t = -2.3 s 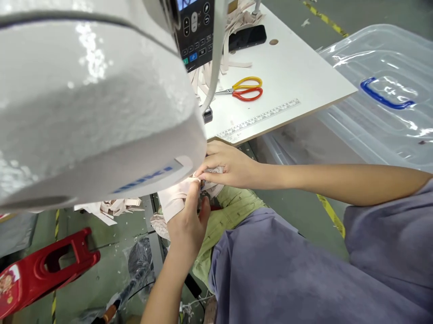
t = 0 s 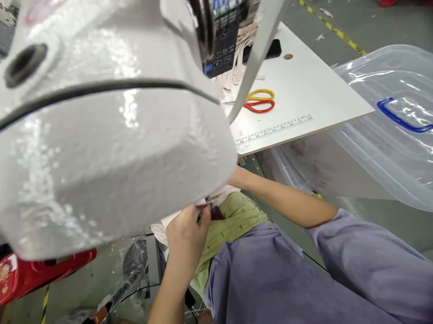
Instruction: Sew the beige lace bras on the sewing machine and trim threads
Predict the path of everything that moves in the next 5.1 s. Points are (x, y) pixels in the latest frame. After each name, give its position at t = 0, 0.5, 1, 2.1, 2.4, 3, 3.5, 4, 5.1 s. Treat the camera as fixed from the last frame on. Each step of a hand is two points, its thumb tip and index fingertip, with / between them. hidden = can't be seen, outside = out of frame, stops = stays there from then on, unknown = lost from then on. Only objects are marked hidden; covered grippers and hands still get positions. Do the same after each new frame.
beige lace bra: (203, 203) (190, 205) (216, 212) (214, 209) (218, 209) (210, 212) (200, 222) (198, 224) (192, 224)
scissors with red and yellow handles: (254, 102) (254, 102) (254, 102) (254, 102) (254, 102) (253, 110) (244, 223) (236, 226) (247, 212)
left hand: (202, 208)/(193, 190) (204, 208)/(188, 188) (252, 243)/(223, 215) (214, 213)/(219, 225) (213, 211)/(219, 222) (204, 218)/(207, 225) (195, 217)/(200, 226) (196, 225)/(199, 230) (186, 218)/(189, 232)

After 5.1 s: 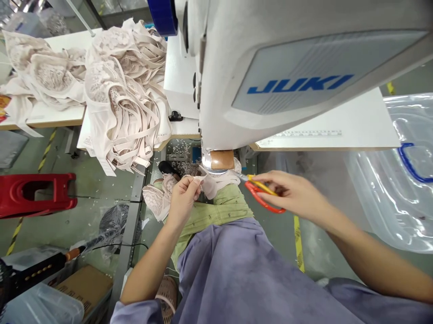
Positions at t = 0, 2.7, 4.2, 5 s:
beige lace bra: (204, 184) (200, 171) (207, 163) (246, 184)
scissors with red and yellow handles: (259, 190) hidden (292, 105) (292, 105)
left hand: (201, 177)/(198, 192) (223, 180)/(213, 154) (231, 180)/(215, 146) unknown
right hand: (258, 189)/(250, 178) (232, 123)/(227, 125) (250, 156)/(249, 152) (269, 188)/(255, 196)

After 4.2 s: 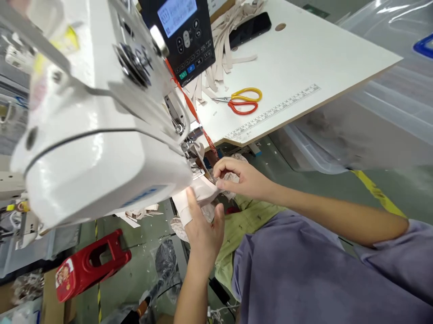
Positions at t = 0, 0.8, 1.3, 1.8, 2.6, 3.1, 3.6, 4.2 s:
beige lace bra: (198, 193) (238, 199) (243, 166) (225, 191) (235, 163) (235, 163) hidden hidden
beige lace bra: hidden (190, 224) (190, 224) (190, 228) (298, 214) (263, 199) (243, 203) (214, 210)
beige bra strap: hidden hidden hidden hidden hidden (232, 29) (242, 117) (203, 181)
right hand: (214, 184)/(215, 178) (241, 208)/(240, 215) (302, 133)/(303, 138) (232, 195)/(228, 188) (267, 178)/(274, 175) (214, 30)/(218, 26) (237, 109)/(243, 117) (197, 168)/(198, 165)

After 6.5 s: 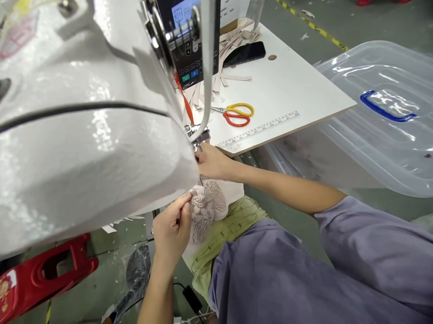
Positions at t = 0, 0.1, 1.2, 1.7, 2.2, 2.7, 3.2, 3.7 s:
beige lace bra: (210, 205) (211, 206) (208, 206) (205, 205) (206, 202) (200, 206) (201, 202) (208, 210)
beige bra strap: (196, 189) (195, 190) (197, 185) hidden hidden hidden hidden (184, 193)
left hand: (185, 206)/(190, 195) (184, 206)/(189, 197) (185, 203)/(187, 192) (181, 199)/(185, 190) (179, 200)/(183, 191) (170, 202)/(172, 197) (173, 197)/(174, 201) (193, 204)/(192, 201)
right hand: (184, 167)/(183, 163) (184, 167)/(183, 163) (190, 166)/(193, 166) (189, 163)/(187, 164) (189, 163)/(185, 161) (185, 162)/(182, 161) (185, 161)/(183, 160) (191, 161)/(191, 160)

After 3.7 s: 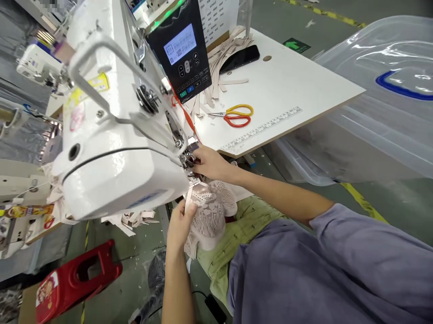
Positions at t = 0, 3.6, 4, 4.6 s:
beige lace bra: (211, 209) (245, 245) (248, 250) (224, 233)
beige bra strap: (189, 194) (235, 235) (234, 231) (216, 220)
right hand: (193, 166)/(193, 166) (232, 243)/(225, 242) (233, 238)/(222, 235) (219, 216)/(221, 220)

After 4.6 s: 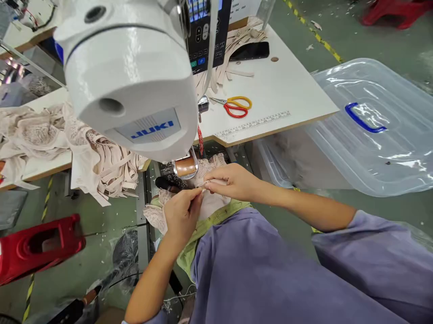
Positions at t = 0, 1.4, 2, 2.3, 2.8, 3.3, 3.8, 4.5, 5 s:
beige lace bra: (208, 200) (204, 184) (195, 181) (196, 180) (203, 174) (203, 172) (203, 171) (202, 184) (186, 212)
beige bra strap: (204, 188) (193, 164) (191, 161) (193, 165) hidden hidden hidden (189, 168) (171, 198)
left hand: (200, 195)/(202, 192) (183, 179)/(185, 174) (175, 180)/(185, 168) (174, 178)/(186, 168) (177, 174)/(182, 163) (178, 174)/(183, 167) (176, 175)/(181, 165) (192, 191)/(194, 193) (166, 205)/(167, 209)
right hand: (207, 185)/(208, 190) (192, 164)/(201, 169) (196, 165)/(188, 164) (197, 171)/(198, 151) (196, 154)/(186, 152) (193, 152)/(182, 149) (193, 153)/(183, 148) (201, 186)/(206, 191) (173, 194)/(176, 193)

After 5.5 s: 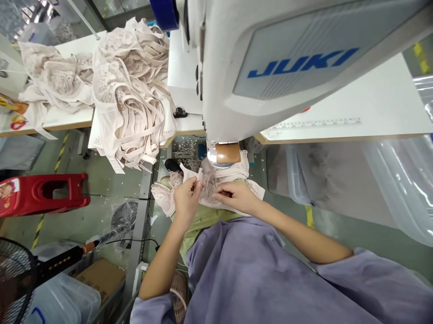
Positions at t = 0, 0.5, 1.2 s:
beige lace bra: (210, 191) (220, 192) (225, 195)
scissors with red and yellow handles: (304, 110) (304, 110) (304, 94)
beige bra strap: (202, 183) (211, 178) (213, 177)
left hand: (201, 180)/(202, 186) (210, 178)/(214, 183) (217, 175)/(217, 181)
right hand: (211, 194)/(213, 195) (214, 180)/(212, 177) (301, 102)/(305, 95)

